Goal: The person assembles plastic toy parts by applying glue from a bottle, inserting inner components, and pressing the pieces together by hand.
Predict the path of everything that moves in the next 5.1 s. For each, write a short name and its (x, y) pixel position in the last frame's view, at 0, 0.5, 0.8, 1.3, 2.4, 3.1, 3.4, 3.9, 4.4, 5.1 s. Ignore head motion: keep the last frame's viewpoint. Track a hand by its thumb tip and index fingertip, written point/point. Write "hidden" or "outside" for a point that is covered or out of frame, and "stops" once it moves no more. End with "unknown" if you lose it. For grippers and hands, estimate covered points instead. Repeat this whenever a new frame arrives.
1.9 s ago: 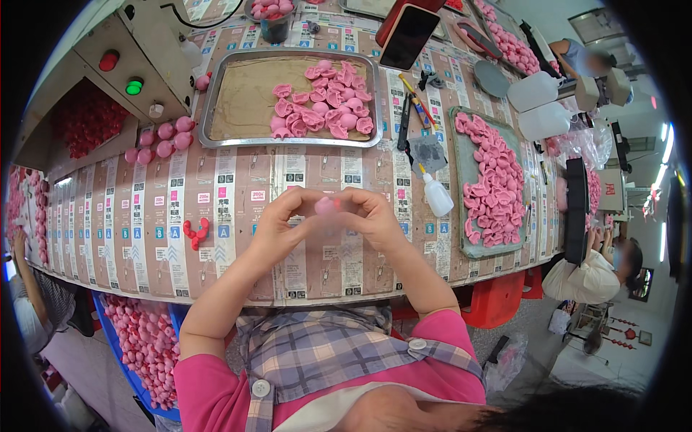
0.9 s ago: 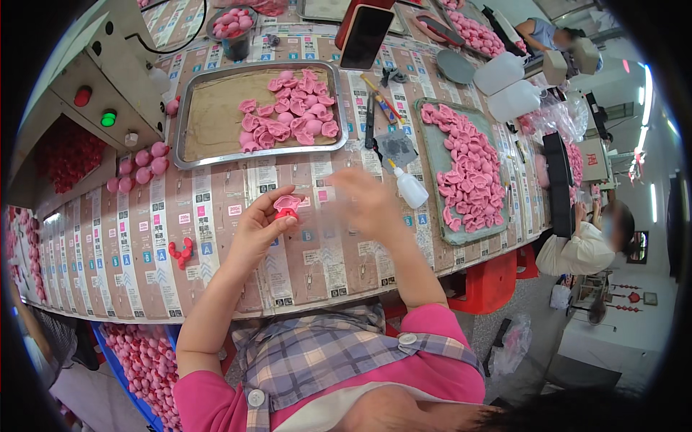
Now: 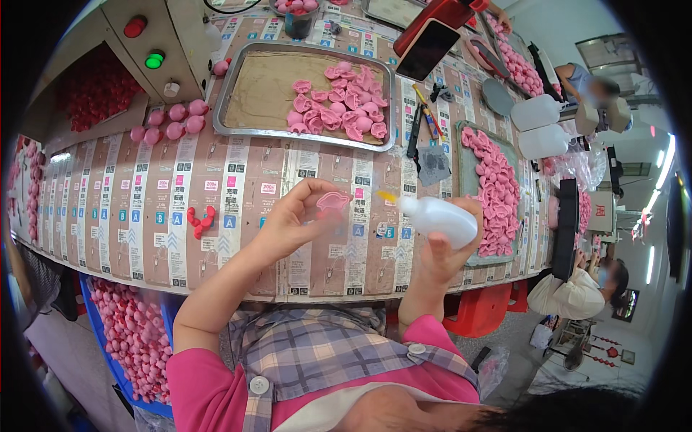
white glue bottle with yellow nozzle: (441, 219) (393, 239) (384, 237) (381, 239) (392, 227) (401, 228) (398, 232) (431, 230) (440, 199) (447, 202)
pink plastic half shell: (333, 202) (334, 205) (334, 205) (332, 203) (332, 203) (330, 200) (329, 199) (330, 196) (318, 195) (320, 195)
right hand: (427, 233)/(446, 203) (370, 253)/(405, 225) (356, 248)/(391, 222) (352, 246)/(387, 223) (362, 231)/(400, 212) (378, 229)/(411, 215) (372, 234)/(408, 219) (407, 230)/(435, 221) (438, 201)/(447, 193) (475, 167)/(481, 167)

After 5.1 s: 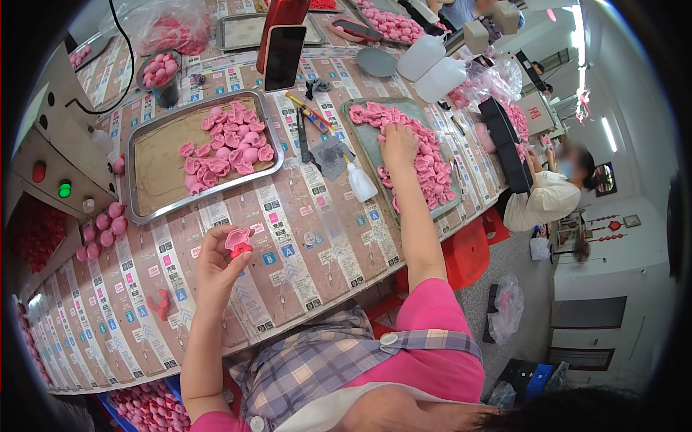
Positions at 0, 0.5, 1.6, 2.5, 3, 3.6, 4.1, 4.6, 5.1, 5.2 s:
pink plastic half shell: (237, 239) (240, 240) (253, 248) (249, 256) (256, 253) (260, 260) (258, 263) (252, 261) stops
small red plastic insert: (241, 249) (244, 251) (254, 258) hidden hidden hidden hidden hidden (244, 261) (245, 262)
pink plastic half shell: hidden (329, 183) (266, 247) (260, 252) (263, 251) (266, 257) (265, 260) (259, 258) stops
left hand: (250, 254)/(236, 227) (253, 253)/(238, 228) (263, 264)/(259, 232) (268, 265)/(263, 236) (260, 264)/(249, 229) (262, 269)/(253, 233) (259, 269)/(255, 238) (249, 265)/(248, 224) (263, 267)/(247, 226) (262, 267)/(248, 228)
right hand: (382, 138)/(387, 135) (339, 177)/(337, 179) (283, 252)/(270, 229) (274, 261)/(264, 235) (269, 268)/(253, 235) (267, 275)/(253, 252) (264, 277)/(252, 253) (258, 278)/(244, 248) (264, 269)/(252, 247) (264, 267)/(253, 247)

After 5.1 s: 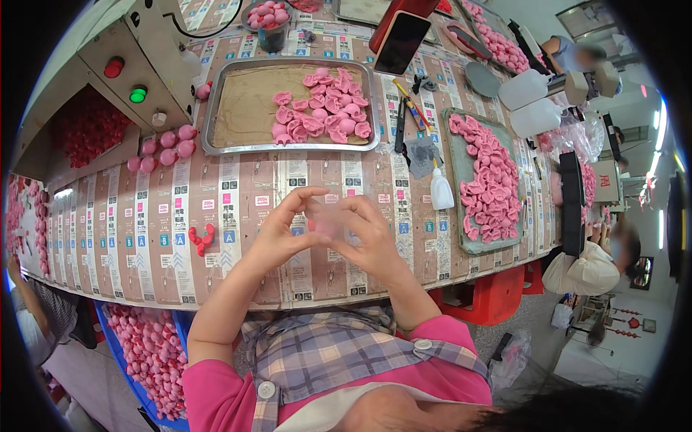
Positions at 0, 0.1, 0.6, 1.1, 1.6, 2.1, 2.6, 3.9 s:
pink plastic half shell: (323, 226) (324, 225) (323, 229) (322, 230) (326, 229) (330, 219) (313, 204) (134, 181)
small red plastic insert: (311, 226) (312, 226) (316, 229) (319, 231) (330, 223) (342, 216) (327, 192) hidden
pink plastic half shell: (329, 226) (329, 225) (328, 229) (328, 229) (330, 230) (331, 216) (313, 198) (133, 178)
left hand: (328, 238)/(326, 192) (327, 238)/(326, 195) (330, 239)/(333, 208) (329, 244)/(332, 202) (331, 240)/(330, 196) (329, 236)/(326, 207) (313, 214)/(309, 186) (222, 147)/(220, 138)
right hand: (328, 239)/(326, 215) (330, 238)/(328, 215) (330, 243)/(330, 229) (327, 247)/(326, 233) (326, 240)/(334, 217) (337, 230)/(335, 199) (342, 212)/(343, 184) (219, 234)/(212, 225)

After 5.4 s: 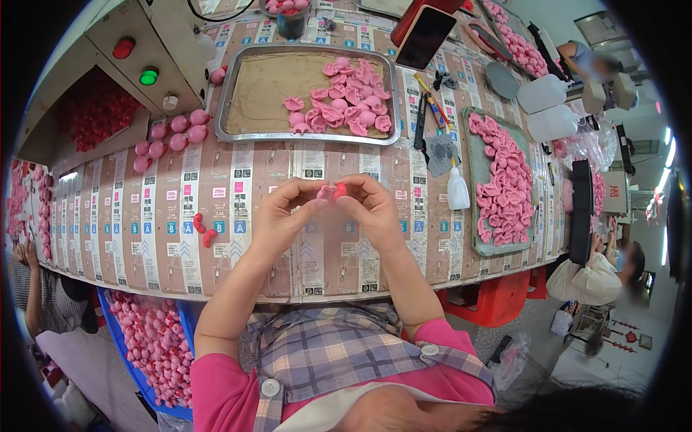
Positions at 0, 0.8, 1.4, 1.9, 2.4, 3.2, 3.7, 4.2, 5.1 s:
white glue bottle with yellow nozzle: (457, 191) (457, 191) (451, 191) (443, 214) (394, 233) (404, 235) (396, 226) (414, 228) (407, 232)
small red plastic insert: (339, 191) (335, 207) (330, 210) hidden hidden hidden hidden hidden (328, 216)
pink plastic half shell: (327, 193) (326, 198) (333, 198) (339, 203) (341, 205) (340, 203) stops
left hand: (323, 203)/(326, 185) (333, 219)/(332, 181) (337, 218)/(334, 184) (340, 224)/(340, 190) (340, 226)/(342, 193) (340, 225)/(340, 191) stops
right hand: (339, 200)/(338, 183) (385, 193)/(390, 180) (442, 194)/(458, 197) (428, 233)/(453, 200) (369, 248)/(404, 214) (379, 248)/(412, 218) (368, 239)/(407, 211) (386, 237)/(423, 210) (379, 239)/(415, 215)

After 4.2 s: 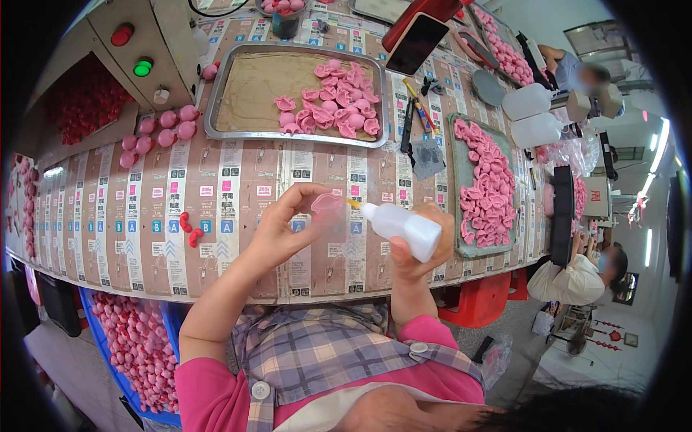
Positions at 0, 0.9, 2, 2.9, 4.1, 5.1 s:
white glue bottle with yellow nozzle: (405, 229) (397, 233) (436, 194) stops
pink plastic half shell: (327, 203) (324, 202) (311, 196) (315, 190) (327, 208) (330, 215)
left hand: (327, 226)/(326, 191) (327, 225)/(324, 191) (316, 218)/(311, 184) (319, 211)/(314, 179) (322, 223)/(328, 191) (326, 226)/(330, 186)
right hand: (377, 237)/(412, 212) (369, 239)/(404, 216) (456, 167)/(462, 159) (341, 214)/(341, 193) (339, 220)/(345, 195) (336, 225)/(349, 189)

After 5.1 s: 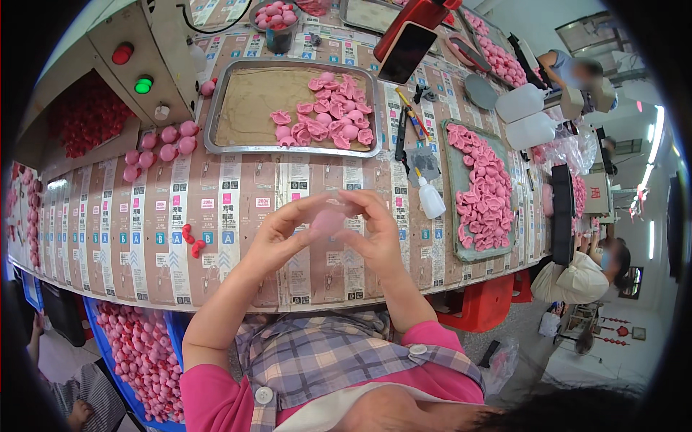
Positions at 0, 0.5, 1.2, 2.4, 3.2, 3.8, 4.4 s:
small red plastic insert: hidden (311, 223) hidden hidden (336, 219) (334, 227) (332, 220)
pink plastic half shell: (325, 224) (320, 235) (320, 243) (318, 243) (323, 226) (322, 232) (318, 233)
pink plastic half shell: (330, 220) (325, 233) (324, 241) (322, 241) (324, 223) (323, 229) (319, 229)
left hand: (323, 235)/(326, 196) (317, 247)/(322, 184) (317, 253)/(324, 190) (316, 248)/(329, 194) (328, 246)/(326, 212) (325, 245)/(324, 220) (327, 247)/(321, 216)
right hand: (332, 233)/(343, 197) (323, 247)/(321, 220) (319, 263)/(315, 232) (317, 264)/(313, 232) (331, 235)/(326, 209) (326, 241)/(324, 216) (332, 236)/(321, 215)

